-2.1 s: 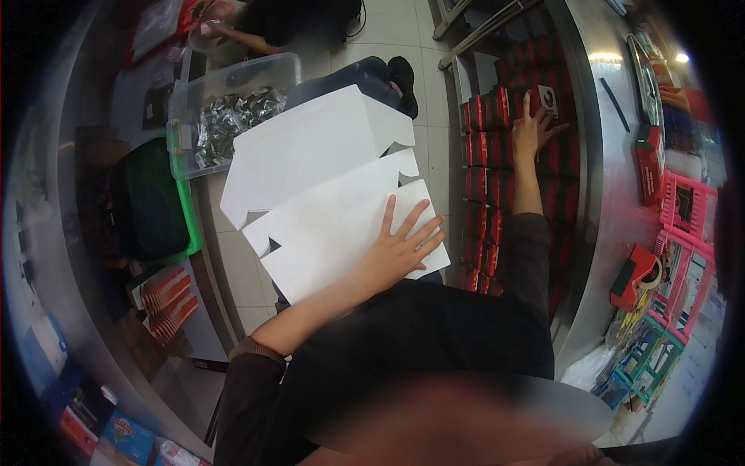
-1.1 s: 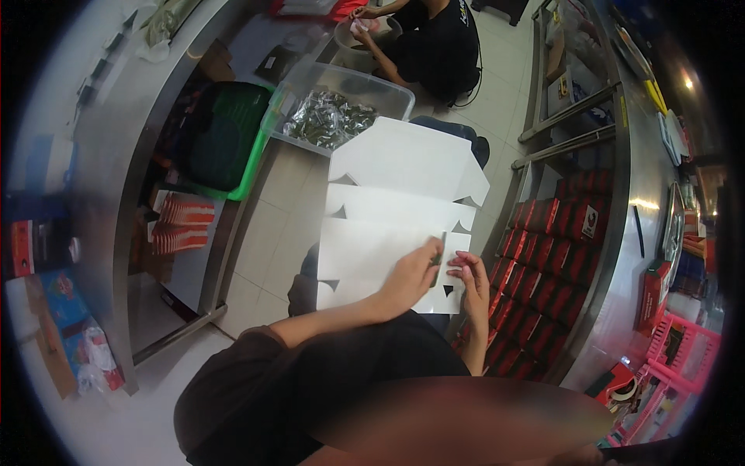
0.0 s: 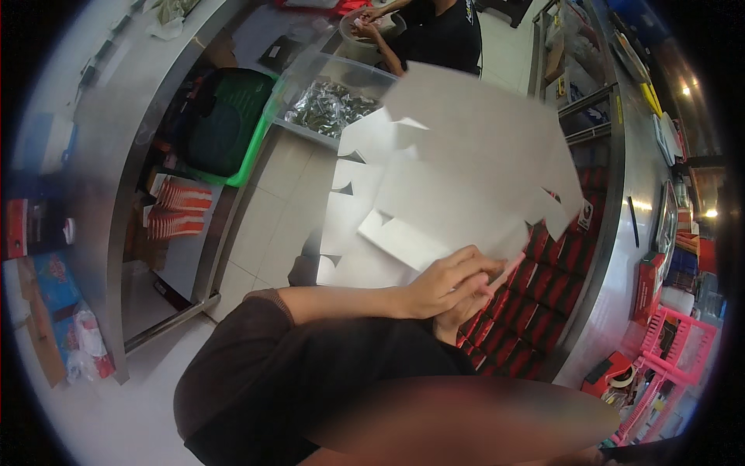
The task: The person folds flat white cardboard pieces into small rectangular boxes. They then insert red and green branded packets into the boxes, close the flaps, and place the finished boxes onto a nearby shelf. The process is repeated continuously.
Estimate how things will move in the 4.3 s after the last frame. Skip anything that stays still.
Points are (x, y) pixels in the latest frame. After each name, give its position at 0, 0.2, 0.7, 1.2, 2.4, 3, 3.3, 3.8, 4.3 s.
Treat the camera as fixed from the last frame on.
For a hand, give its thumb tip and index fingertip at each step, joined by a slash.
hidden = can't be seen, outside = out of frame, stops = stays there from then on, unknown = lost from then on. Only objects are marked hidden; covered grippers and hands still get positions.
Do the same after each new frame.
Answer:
red and green cardboard food box with white inside: (468, 175) (489, 195) (471, 215) (472, 213) (426, 161) (425, 170) (421, 168) (439, 170) (432, 173)
left hand: (485, 280)/(495, 263) (471, 284)/(484, 267) (434, 240)/(433, 204) (452, 269)/(453, 236) (418, 219)/(439, 194) (427, 222)/(429, 219) (429, 234)/(435, 224) (444, 206)/(453, 195) (452, 251)/(476, 235)
right hand: (489, 288)/(509, 253) (516, 304)/(540, 272) (530, 231)/(535, 214) (466, 266)/(481, 234) (433, 239)/(481, 208) (460, 240)/(470, 224) (464, 244)/(460, 220) (428, 243)/(441, 255) (451, 253)/(474, 249)

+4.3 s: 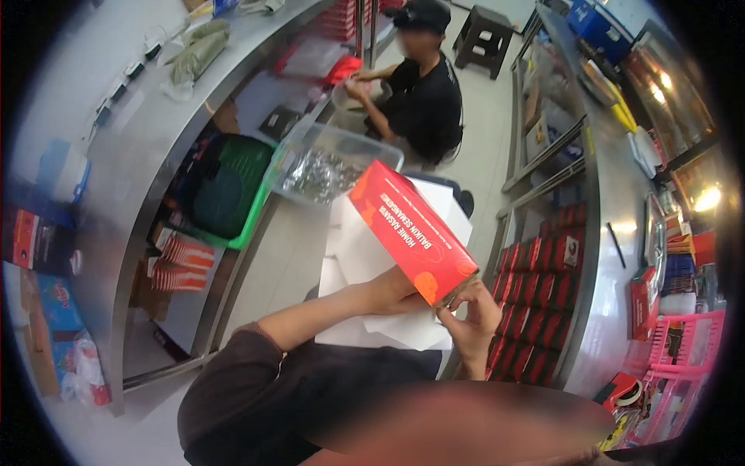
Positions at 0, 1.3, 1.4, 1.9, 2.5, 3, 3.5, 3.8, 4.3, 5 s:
red and green cardboard food box with white inside: (413, 235) (429, 284) (421, 266) (412, 273) (392, 268) (393, 264) (512, 250) (557, 237) (572, 255) hidden
red and green cardboard food box with white inside: (361, 256) (361, 256) (361, 256) (361, 256) (361, 256) (361, 256) (361, 256) (361, 256) (412, 254) (427, 245)
left hand: (435, 304)/(454, 287) (391, 257)/(400, 243) (371, 241)/(393, 217) (359, 257)/(374, 249) (366, 288)/(397, 241) (363, 275)/(402, 239) (448, 314)/(469, 256) (444, 344)/(464, 316) (445, 325)/(452, 314) (428, 294)/(431, 288)
right hand: (434, 306)/(454, 300) (477, 288)/(493, 269) (482, 275)/(491, 251) (480, 304)/(458, 272) (407, 302)/(431, 244) (411, 281)/(407, 244) (486, 272)/(502, 264) (551, 255)/(540, 239) (561, 271)/(573, 256) (434, 385)/(451, 323)

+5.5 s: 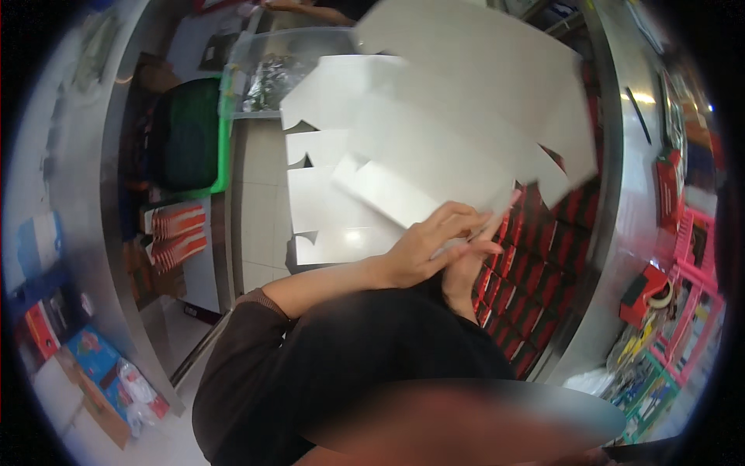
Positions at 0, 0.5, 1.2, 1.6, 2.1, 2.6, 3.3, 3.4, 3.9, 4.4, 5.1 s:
red and green cardboard food box with white inside: (466, 140) (424, 177) (460, 170) (375, 122) (380, 122) (404, 121) (413, 119) (419, 151) (418, 168) (392, 147) (363, 161)
left hand: (470, 247)/(483, 219) (395, 198)/(387, 159) (416, 255)/(428, 137) (373, 188)/(389, 159) (393, 187)/(401, 175) (410, 162)/(412, 141) (366, 199)/(369, 200) (350, 193)/(349, 195) (366, 158)/(366, 122) (311, 152)/(334, 113) (304, 167)/(293, 125)
right hand: (486, 232)/(510, 196) (452, 174)/(464, 145) (496, 208)/(519, 151) (396, 202)/(393, 176) (430, 195)/(426, 169) (398, 194)/(417, 204) (548, 210)/(527, 167) (516, 153)/(534, 130) (477, 157)/(489, 134) (460, 148)/(461, 116) (414, 179)/(411, 149)

